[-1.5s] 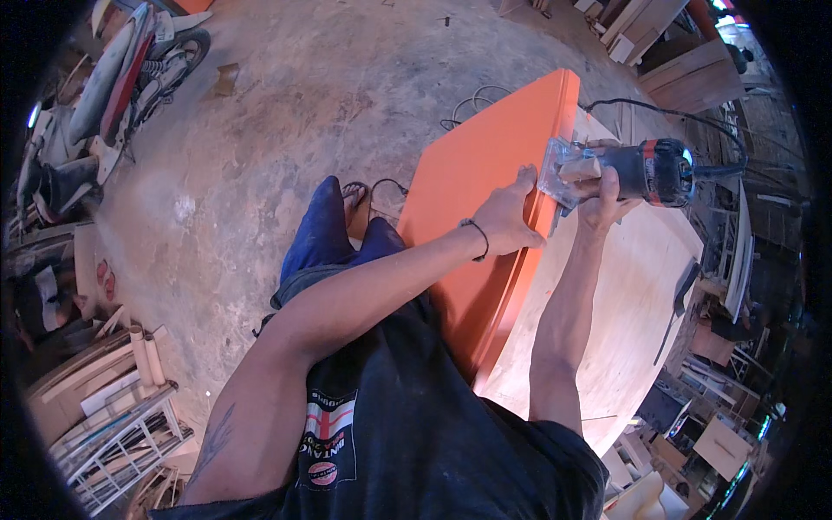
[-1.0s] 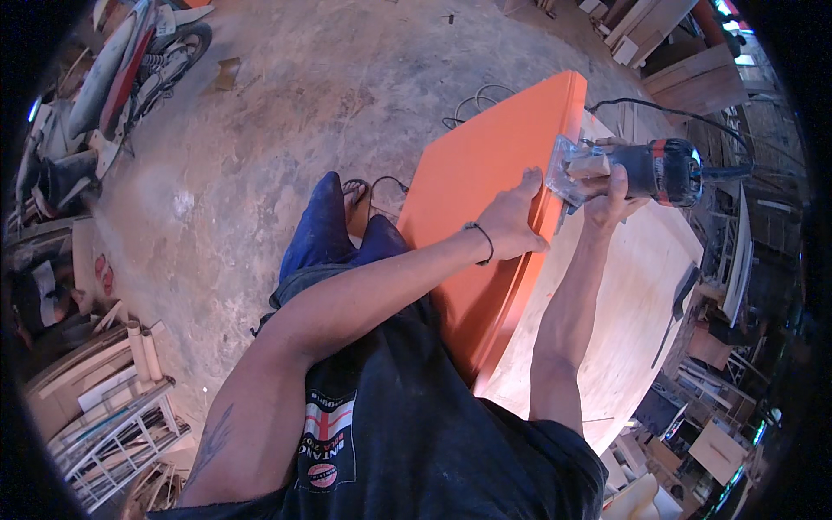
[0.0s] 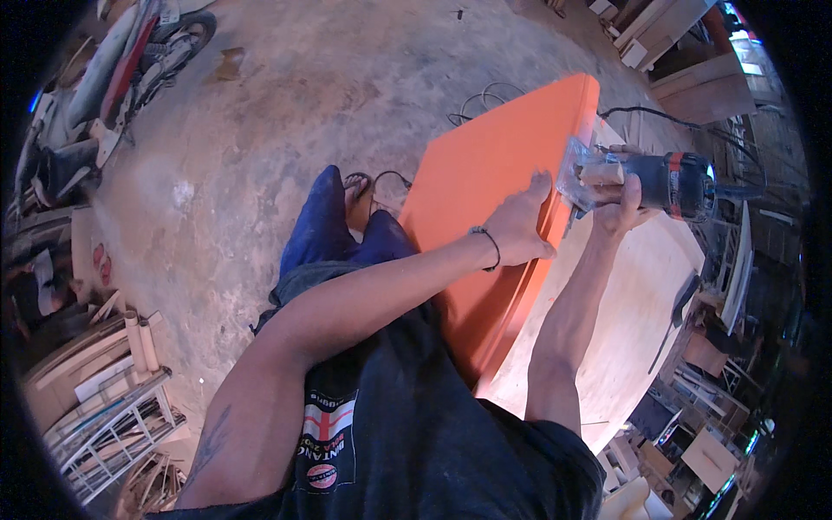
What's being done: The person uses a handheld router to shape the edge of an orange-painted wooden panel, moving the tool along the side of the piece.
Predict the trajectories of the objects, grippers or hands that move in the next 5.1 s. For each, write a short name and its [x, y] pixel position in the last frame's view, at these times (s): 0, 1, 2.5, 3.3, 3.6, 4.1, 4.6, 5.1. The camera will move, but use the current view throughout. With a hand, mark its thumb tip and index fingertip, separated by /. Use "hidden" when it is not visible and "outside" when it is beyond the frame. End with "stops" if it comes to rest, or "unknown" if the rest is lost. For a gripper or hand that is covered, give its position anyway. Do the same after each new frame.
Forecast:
handheld trim router: [646, 181] [649, 167] [652, 155] [648, 168] [647, 176] [645, 183] [641, 191] [639, 199]
right hand: [629, 175]/[642, 155] [638, 163]/[646, 147] [636, 147]/[643, 137] [633, 162]/[638, 145] [629, 170]/[639, 151] [630, 177]/[641, 157] [626, 187]/[639, 164] [624, 199]/[641, 173]

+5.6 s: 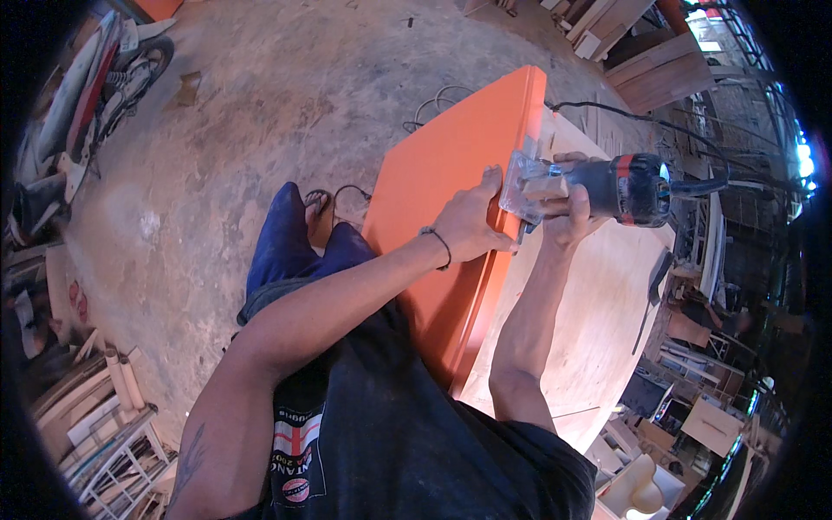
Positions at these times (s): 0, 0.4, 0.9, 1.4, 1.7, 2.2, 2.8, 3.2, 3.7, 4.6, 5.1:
handheld trim router: [593, 188] [592, 191] [592, 193] [590, 195] [591, 196] [595, 172] [595, 160] [597, 156] [601, 141] [598, 158] [597, 153]
right hand: [575, 190]/[592, 159] [574, 191]/[592, 164] [575, 193]/[593, 164] [574, 195]/[592, 168] [573, 195]/[593, 167] [579, 171]/[596, 147] [579, 155]/[595, 136] [582, 151]/[593, 132] [587, 136]/[589, 128] [578, 152]/[590, 134] [581, 151]/[608, 134]

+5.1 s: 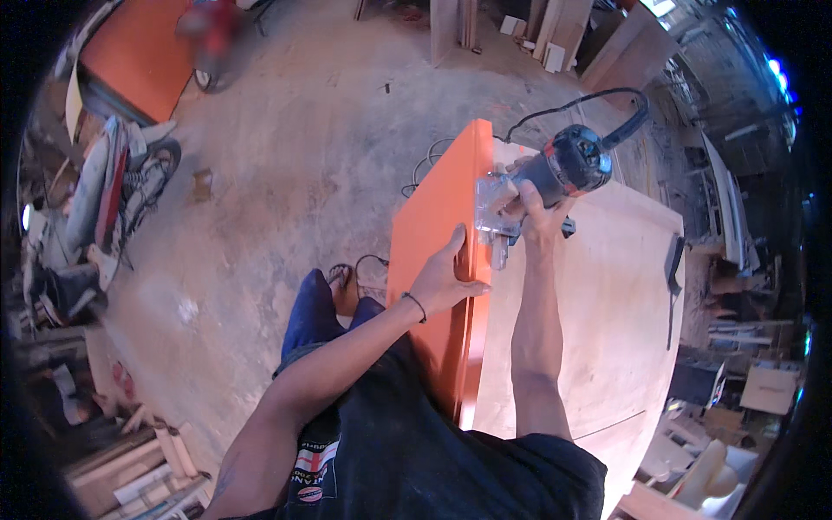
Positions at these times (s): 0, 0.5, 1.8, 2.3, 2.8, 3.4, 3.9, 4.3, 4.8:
handheld trim router: [542, 179] [636, 324] [579, 504] outside outside outside outside outside outside
black power cord: [572, 103] [572, 103] [629, 215] [533, 127] [271, 314] [346, 515] outside outside [515, 509]
left hand: [489, 289]/[463, 225] [469, 255]/[483, 200] [567, 156]/[571, 152] outside/[404, 4] outside [371, 415]/[365, 410] [390, 493]/[386, 490] [441, 496]/[446, 490] [465, 458]/[456, 451]
right hand: [524, 183]/[551, 157] [633, 330]/[642, 297] [553, 507]/[587, 460] [527, 481]/[578, 436] outside outside outside outside outside

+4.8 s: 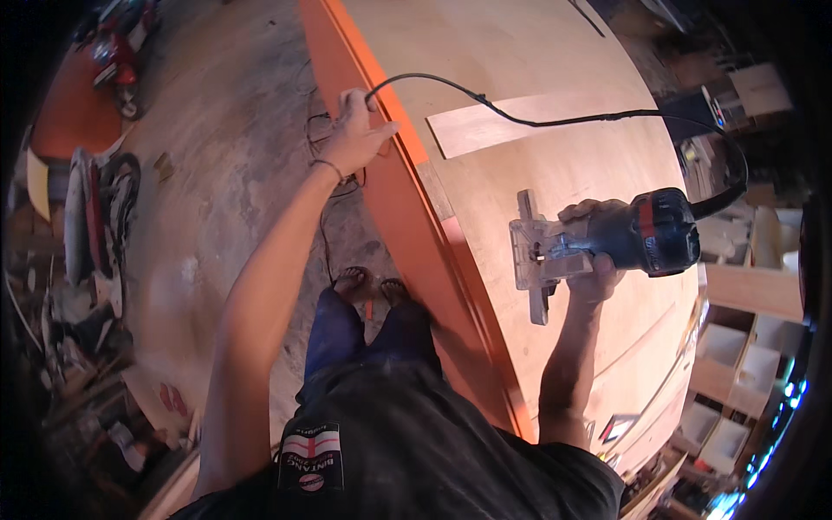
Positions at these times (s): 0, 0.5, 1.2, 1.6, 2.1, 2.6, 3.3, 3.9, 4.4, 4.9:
handheld trim router: [608, 240] [544, 185] [501, 158] [499, 166] [495, 171] [500, 168] [523, 168] [512, 184] stops
black power cord: [501, 112] [477, 107] [464, 98] [472, 96] [476, 92] [466, 100] [456, 113] [450, 116] stops
left hand: [395, 122]/[368, 108] [412, 130]/[383, 126] [424, 124]/[391, 122] [438, 121]/[406, 122] [441, 107]/[416, 116] [447, 115]/[419, 119] [444, 126]/[415, 123] [445, 129]/[416, 128] stops
right hand: [596, 263]/[605, 200] [522, 203]/[528, 164] [486, 176]/[482, 141] [480, 183]/[481, 144] [480, 185]/[478, 137] [496, 174]/[484, 138] [530, 180]/[513, 126] [517, 202]/[514, 135] stops

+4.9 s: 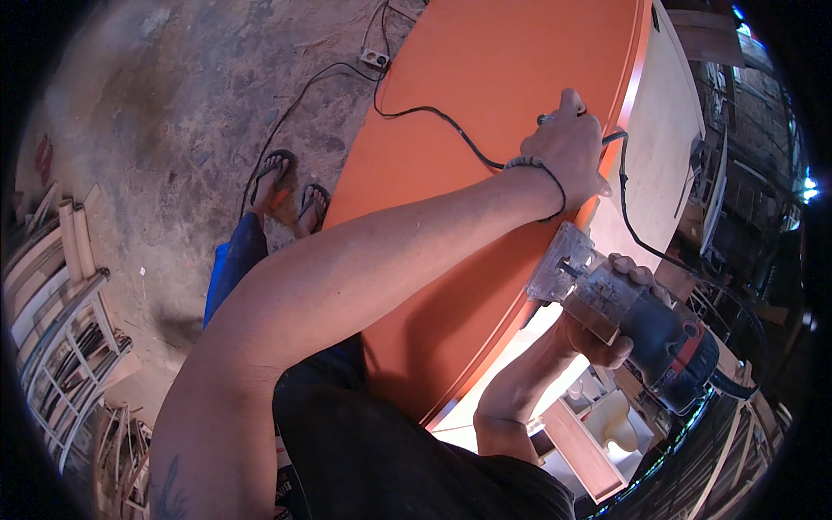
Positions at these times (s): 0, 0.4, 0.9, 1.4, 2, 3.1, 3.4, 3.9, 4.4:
right hand: [620, 346]/[667, 289] [620, 350]/[664, 292] [629, 336]/[671, 273] [637, 334]/[675, 272] [642, 328]/[677, 264] [633, 331]/[671, 269] [629, 339]/[671, 278] [618, 354]/[667, 294] [631, 344]/[671, 279]

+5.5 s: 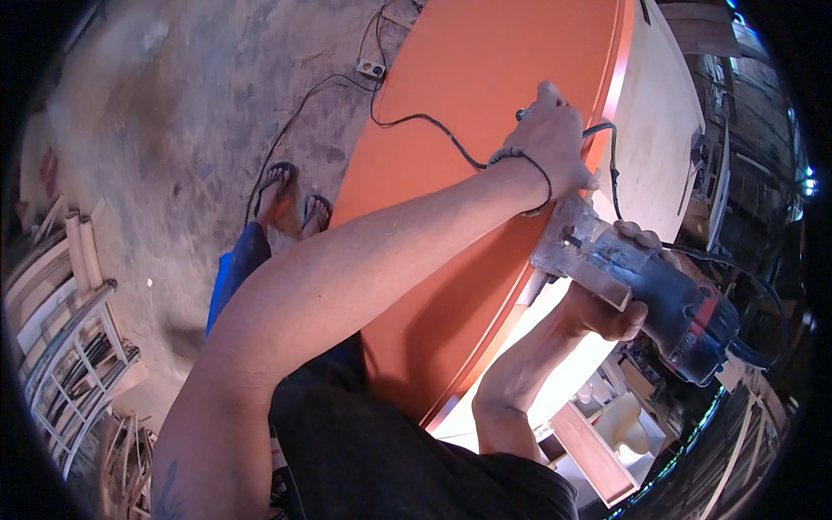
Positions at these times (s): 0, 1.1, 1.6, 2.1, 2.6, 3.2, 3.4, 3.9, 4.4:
handheld trim router: [638, 287] [621, 386] [578, 393] [597, 395] [629, 348] [620, 326] [619, 317] [616, 318] [608, 332]
black power cord: [614, 183] [590, 223] [600, 223] [598, 222] stops
left hand: [589, 187]/[562, 151] [536, 186]/[527, 112] [520, 215]/[525, 128] [519, 186]/[521, 131] [460, 353]/[458, 224] [471, 369]/[441, 264] [472, 366]/[467, 247] [480, 367]/[483, 246] [483, 374]/[483, 251]
right hand: [641, 305]/[665, 245] [596, 402]/[622, 347] [554, 404]/[571, 368] [579, 414]/[601, 358] [611, 367]/[641, 302] [615, 344]/[644, 284] [610, 334]/[642, 277] [600, 342]/[620, 273] [605, 363]/[638, 295]

